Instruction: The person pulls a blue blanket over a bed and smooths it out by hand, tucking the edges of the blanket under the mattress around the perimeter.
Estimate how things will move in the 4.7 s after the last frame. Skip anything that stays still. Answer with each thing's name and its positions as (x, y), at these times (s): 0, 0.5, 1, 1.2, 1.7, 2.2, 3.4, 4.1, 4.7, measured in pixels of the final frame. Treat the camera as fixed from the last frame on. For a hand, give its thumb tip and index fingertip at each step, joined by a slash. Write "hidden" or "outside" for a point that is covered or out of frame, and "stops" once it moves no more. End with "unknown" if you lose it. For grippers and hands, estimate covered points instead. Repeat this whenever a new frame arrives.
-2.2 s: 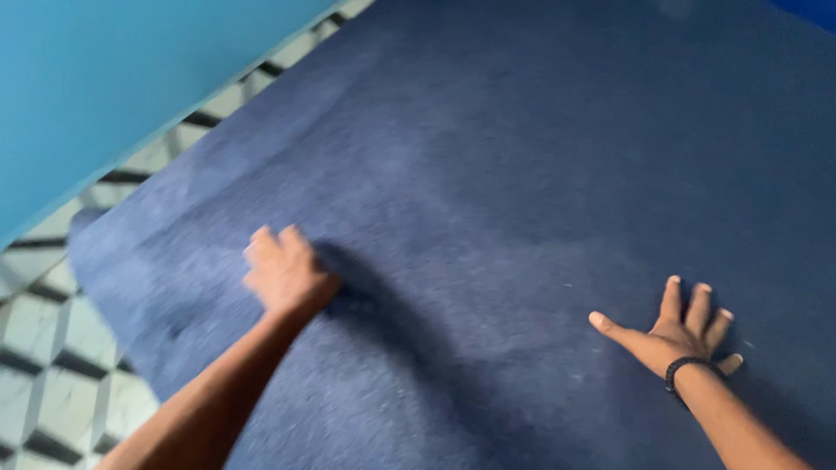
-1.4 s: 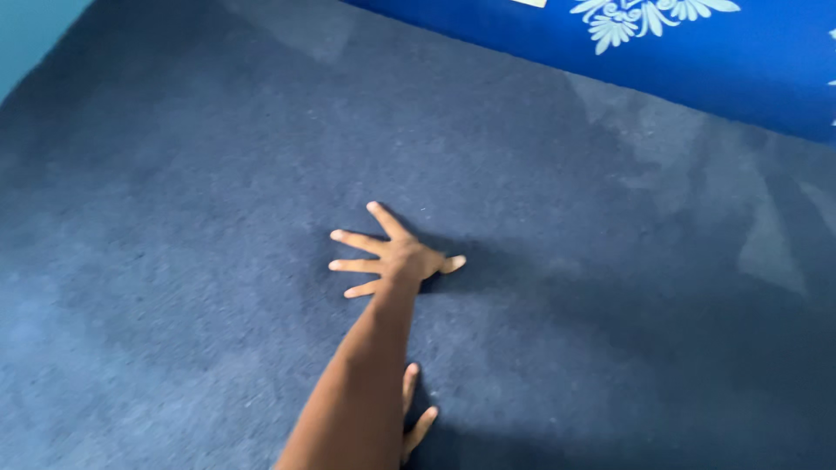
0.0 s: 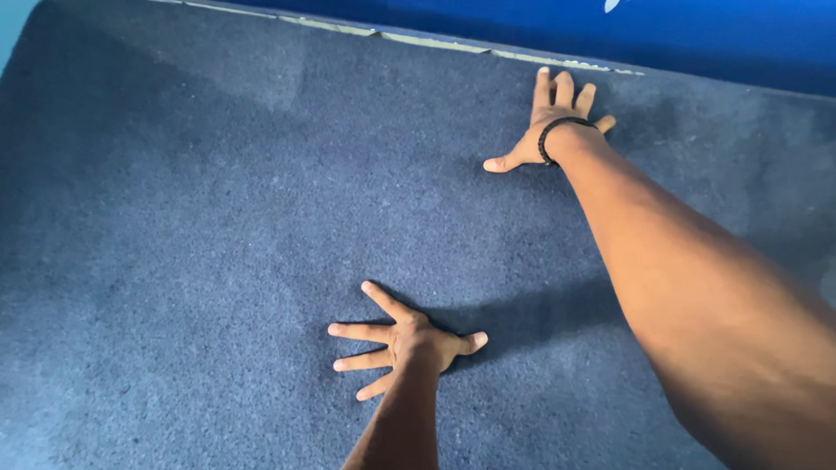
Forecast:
dark blue blanket: (444, 268) (444, 268) (444, 268) (441, 265) (430, 267) (424, 252) (477, 355) (555, 403) outside
left hand: (484, 329)/(354, 292) (481, 339)/(355, 300) (481, 342)/(355, 304) (480, 342)/(355, 303) (479, 330)/(346, 313) (475, 309)/(338, 290) (470, 326)/(498, 255) (542, 401)/(526, 353) outside
right hand: (483, 170)/(540, 70) (527, 108)/(570, 46) (519, 108)/(556, 66) (522, 104)/(546, 76) (523, 102)/(546, 89) (498, 149)/(517, 148) (608, 327)/(599, 334) (737, 459)/(724, 405) outside

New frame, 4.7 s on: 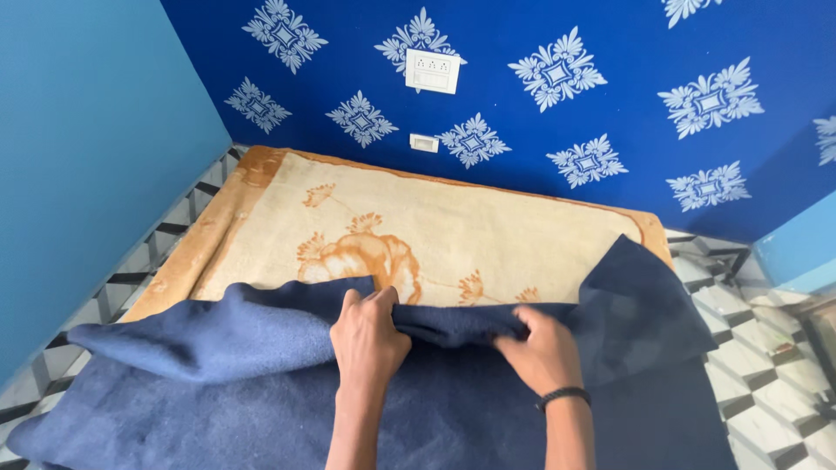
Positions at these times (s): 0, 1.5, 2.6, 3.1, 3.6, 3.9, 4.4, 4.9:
dark blue blanket: (418, 385) (373, 333) (380, 300) (430, 294) (403, 341) (395, 346) (400, 351) (401, 332)
left hand: (387, 329)/(391, 312) (322, 234)/(345, 199) (269, 198)/(257, 185) (370, 217)/(360, 181) (414, 242)/(411, 220) (423, 250)/(411, 228) (432, 317)/(419, 277) (378, 230)/(397, 213)
right hand: (494, 333)/(513, 309) (392, 235)/(416, 208) (434, 304)/(451, 272) (505, 212)/(528, 228) (423, 278)/(448, 221) (440, 269)/(458, 238) (484, 253)/(497, 227) (511, 245)/(532, 220)

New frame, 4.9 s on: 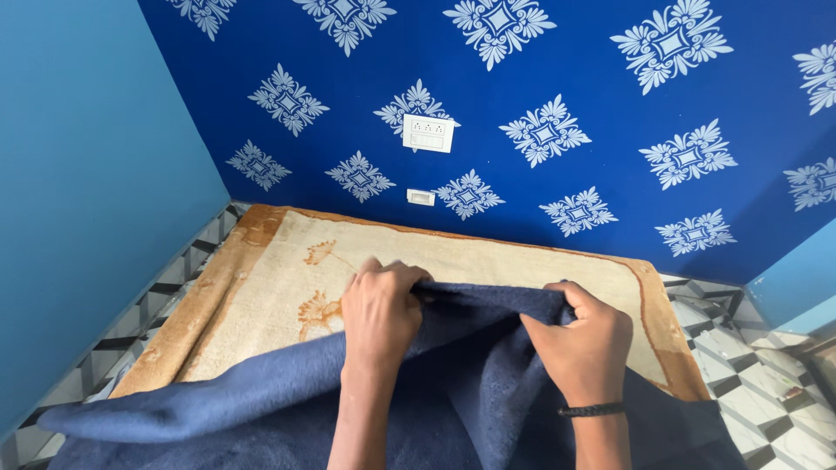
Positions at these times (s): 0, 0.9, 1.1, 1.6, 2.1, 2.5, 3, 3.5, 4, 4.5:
dark blue blanket: (431, 392) (442, 407) (448, 406) (473, 379) (493, 296) (571, 221) (694, 148) (626, 241) (557, 220) (466, 153)
left hand: (408, 296)/(424, 280) (482, 330)/(497, 305) (492, 359)/(507, 325) (480, 336)/(445, 326) (456, 164)/(448, 152) (464, 14)/(418, 11) unknown
right hand: (527, 312)/(545, 290) (496, 329)/(506, 326) (530, 325)/(535, 314) (595, 321)/(626, 296) (563, 225)/(590, 207) outside unknown

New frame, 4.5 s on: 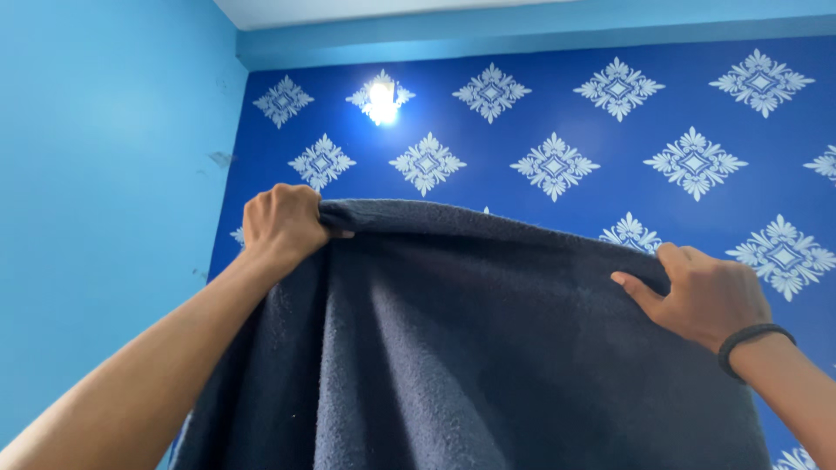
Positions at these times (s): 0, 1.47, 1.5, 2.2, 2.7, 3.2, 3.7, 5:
dark blue blanket: (470, 352) (493, 434) (493, 435) outside outside outside outside (470, 423)
left hand: (355, 237)/(309, 224) (396, 316)/(374, 320) (398, 318)/(376, 323) (376, 363)/(366, 350) (379, 394)/(373, 383) (379, 391)/(365, 391) (355, 362)/(368, 354) (318, 281)/(319, 292)
right hand: (620, 281)/(674, 277) (584, 312)/(602, 331) (585, 313)/(600, 329) (586, 356)/(594, 390) (566, 351)/(586, 392) (551, 406)/(577, 393) outside (625, 297)/(649, 296)

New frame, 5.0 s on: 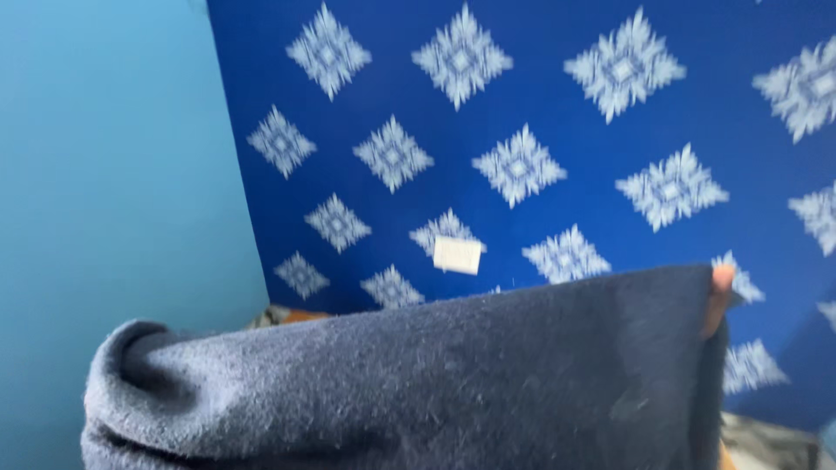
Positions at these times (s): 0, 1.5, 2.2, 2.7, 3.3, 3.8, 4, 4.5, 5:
dark blue blanket: (418, 392) (466, 385) outside outside outside outside outside outside outside
left hand: (147, 280)/(155, 301) (410, 360)/(391, 313) (445, 402)/(432, 359) (506, 419)/(490, 377) outside/(535, 458) outside outside outside outside/(511, 469)
right hand: (658, 238)/(691, 232) (640, 349)/(644, 316) (564, 416)/(575, 395) (575, 440)/(593, 419) outside outside outside outside outside

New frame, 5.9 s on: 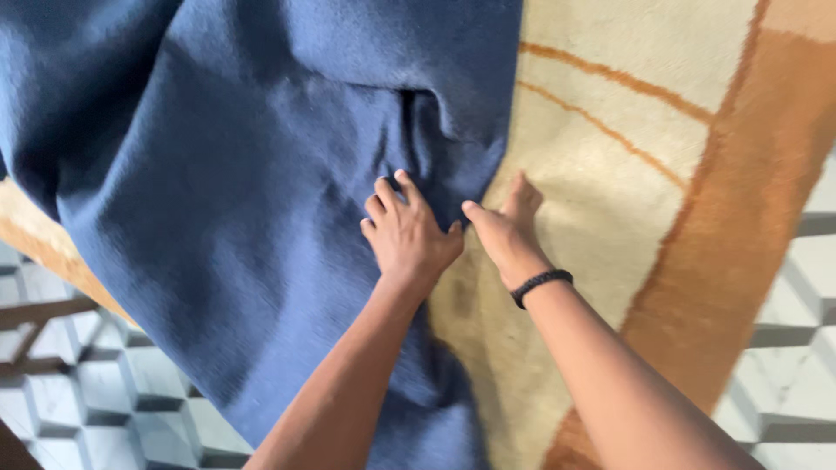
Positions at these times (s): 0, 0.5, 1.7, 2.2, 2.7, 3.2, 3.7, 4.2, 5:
dark blue blanket: (261, 183) (276, 198) (277, 106) (312, 71) outside outside outside outside outside
left hand: (457, 225)/(393, 170) (413, 224)/(405, 200) (507, 93)/(410, 33) outside outside outside outside outside outside
right hand: (468, 204)/(522, 171) (496, 264)/(506, 212) (470, 38)/(454, 61) outside outside outside outside outside outside

